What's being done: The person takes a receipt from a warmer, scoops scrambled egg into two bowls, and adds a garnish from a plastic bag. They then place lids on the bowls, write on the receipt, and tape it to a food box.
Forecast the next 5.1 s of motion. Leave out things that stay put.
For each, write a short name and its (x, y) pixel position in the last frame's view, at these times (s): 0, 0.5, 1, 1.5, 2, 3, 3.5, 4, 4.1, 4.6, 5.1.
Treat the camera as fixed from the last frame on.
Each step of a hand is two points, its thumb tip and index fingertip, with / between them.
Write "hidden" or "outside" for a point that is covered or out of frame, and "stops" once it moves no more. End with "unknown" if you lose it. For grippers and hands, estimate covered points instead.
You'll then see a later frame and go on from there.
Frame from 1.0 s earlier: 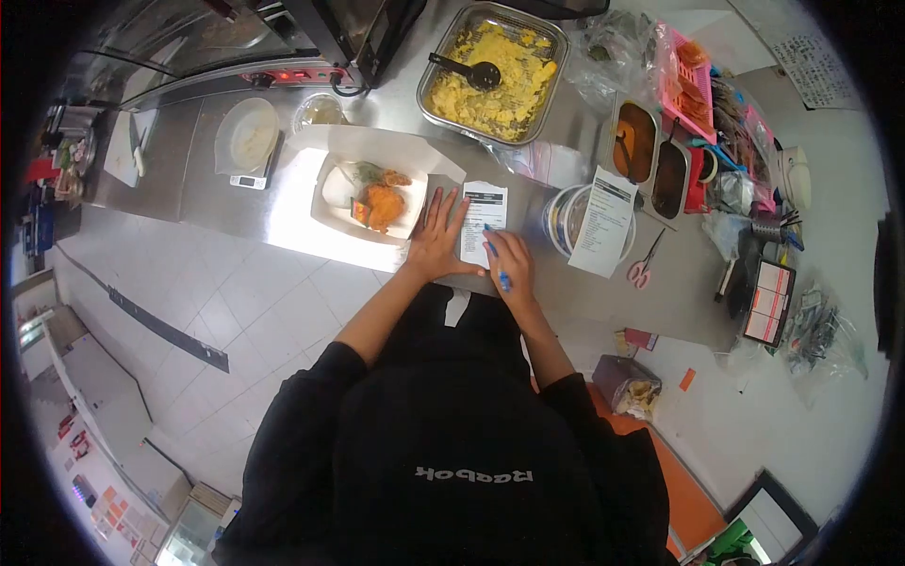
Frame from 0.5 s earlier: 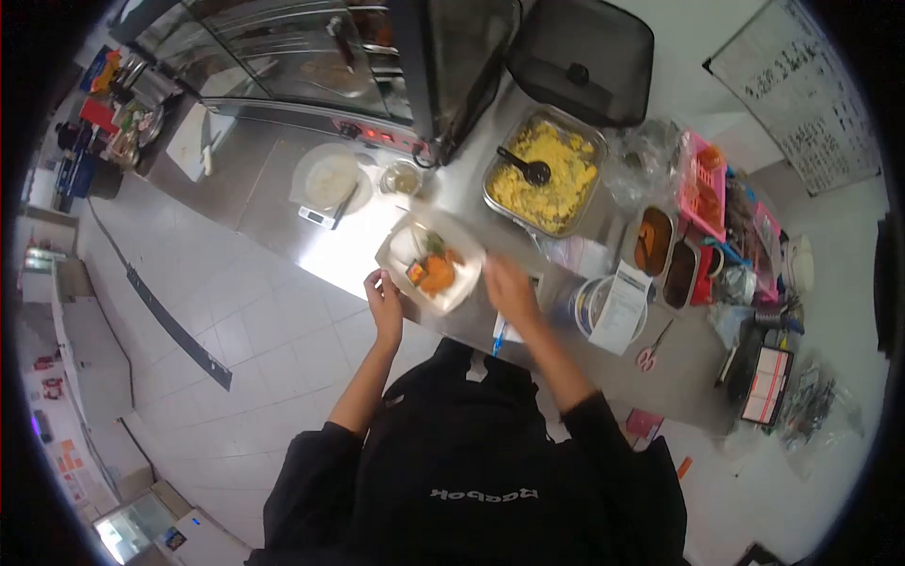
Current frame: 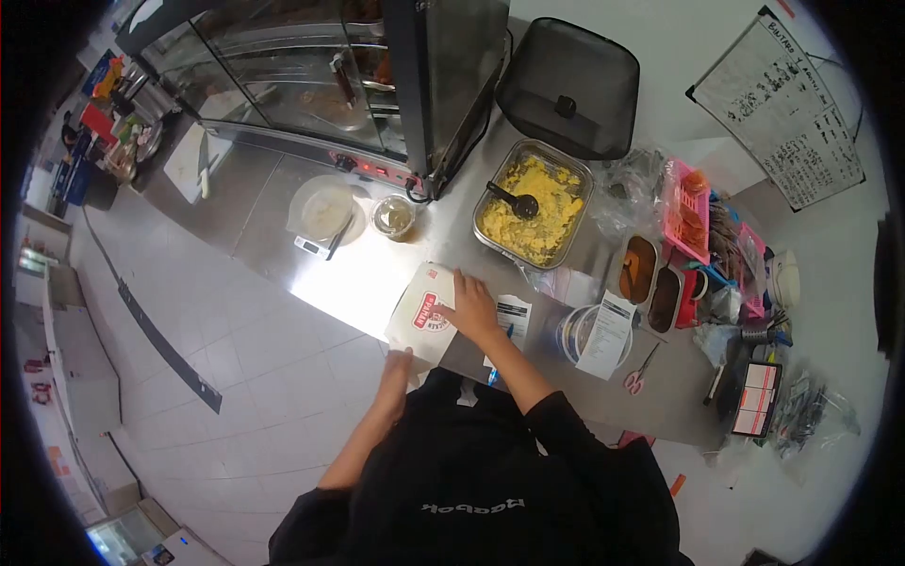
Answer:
white cardboard food box: (426, 314) (433, 322) (431, 320) (432, 316) (441, 318) (477, 330) (478, 321) (467, 319) stops
printed paper receipt: (509, 328) (509, 328) (509, 328) (509, 328) (509, 328) (509, 328) (518, 331) (550, 310) (567, 314) (473, 315) (479, 316)
left hand: (404, 345)/(396, 336) (389, 340)/(388, 334) (399, 302)/(394, 299) (399, 299)/(397, 295) (414, 300)/(404, 302) (453, 320)/(447, 320) (450, 321)/(452, 306) (553, 327)/(539, 289) (573, 327)/(565, 306) (490, 321)/(468, 305) (496, 338)/(491, 321)
right hand: (438, 305)/(461, 271) (473, 314)/(480, 307) (453, 288)/(462, 285) (615, 304)/(626, 305) (699, 311)/(693, 314) (467, 303)/(470, 286) (531, 317)/(540, 304) (587, 315)/(593, 307) (611, 324)/(618, 317) (700, 314)/(693, 316) (690, 331)/(687, 332)

